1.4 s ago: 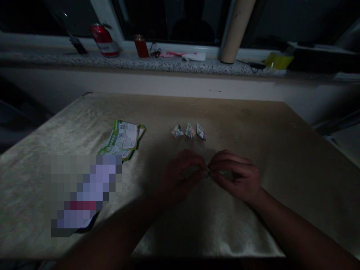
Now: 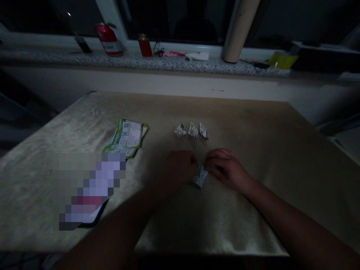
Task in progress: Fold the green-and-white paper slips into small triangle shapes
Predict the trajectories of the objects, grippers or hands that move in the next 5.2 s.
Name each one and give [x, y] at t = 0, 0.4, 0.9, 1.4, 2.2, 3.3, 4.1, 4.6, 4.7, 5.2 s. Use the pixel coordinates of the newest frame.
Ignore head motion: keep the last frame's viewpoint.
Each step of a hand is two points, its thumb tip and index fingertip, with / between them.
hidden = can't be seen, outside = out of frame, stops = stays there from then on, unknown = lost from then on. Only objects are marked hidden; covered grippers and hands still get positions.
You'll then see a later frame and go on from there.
right hand: [206, 169]/[205, 168] [206, 167]/[204, 167] [209, 167]/[206, 166] [207, 168]/[205, 167] [207, 175]/[203, 171] [204, 176]/[204, 173] [203, 179]/[205, 172] [202, 181]/[204, 173] [205, 176]/[205, 173] [202, 185]/[204, 173]

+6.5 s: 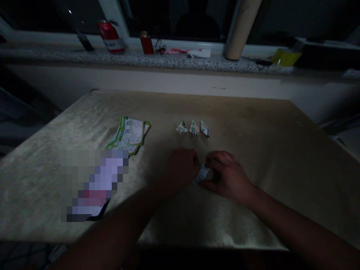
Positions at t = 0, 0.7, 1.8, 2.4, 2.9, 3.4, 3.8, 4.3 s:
green-and-white paper slip: [201, 174] [200, 175] [209, 171] [209, 170] [211, 172] [212, 172] [206, 164] [218, 163]
left hand: [196, 160]/[195, 162] [196, 160]/[196, 162] [209, 164]/[206, 164] [207, 161]/[203, 161] [212, 165]/[207, 165] [211, 164]/[206, 164] [202, 153]/[198, 154] [203, 156]/[203, 159]
right hand: [201, 186]/[206, 170] [205, 177]/[206, 170] [215, 168]/[215, 170] [215, 169]/[217, 174] [217, 167]/[217, 169] [215, 164]/[216, 171] [215, 167]/[214, 171] [225, 154]/[224, 161]

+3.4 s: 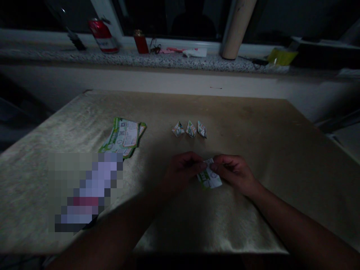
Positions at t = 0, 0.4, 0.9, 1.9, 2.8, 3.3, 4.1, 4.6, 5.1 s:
green-and-white paper slip: [209, 174] [202, 166] [215, 165] [205, 166] [200, 163] [201, 163] [201, 165] [202, 160] [203, 157]
left hand: [208, 166]/[203, 167] [198, 156]/[194, 156] [199, 159]/[199, 161] [198, 161]/[199, 162] [195, 168]/[191, 169] [195, 166]/[191, 167] [195, 167]/[191, 167] [196, 165]/[191, 167] [195, 161]/[193, 162]
right hand: [211, 167]/[213, 173] [212, 169]/[211, 173] [222, 155]/[221, 162] [222, 151]/[217, 156] [204, 181]/[199, 180] [206, 172]/[205, 173] [206, 169]/[207, 173] [207, 166]/[207, 171] [208, 164]/[208, 170]

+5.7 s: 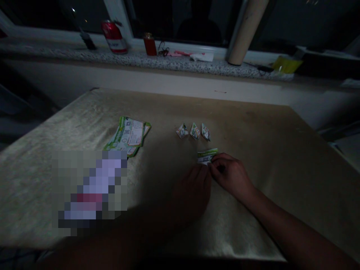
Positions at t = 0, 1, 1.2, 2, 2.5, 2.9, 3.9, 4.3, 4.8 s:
left hand: [206, 182]/[209, 173] [211, 187]/[210, 171] [211, 190]/[208, 172] [211, 190]/[209, 172] [210, 190]/[207, 173] [210, 190]/[207, 172] [200, 162]/[198, 163] stops

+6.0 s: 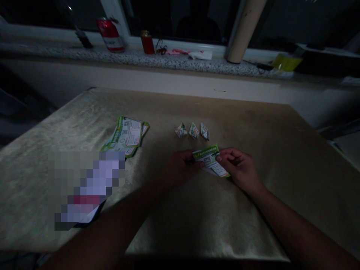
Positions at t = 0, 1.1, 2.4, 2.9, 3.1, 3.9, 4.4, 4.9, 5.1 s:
green-and-white paper slip: [210, 160] [203, 158] [204, 160] stops
left hand: [204, 164]/[203, 161] [199, 163]/[198, 163] [198, 167]/[193, 168] [200, 167]/[193, 168] [201, 167]/[194, 168] [200, 167]/[194, 168] [200, 168]/[194, 168] [197, 168]/[194, 169] [196, 167]/[193, 169]
right hand: [217, 158]/[218, 157] [209, 175]/[205, 172] [209, 171]/[209, 173] [209, 168]/[212, 173] stops

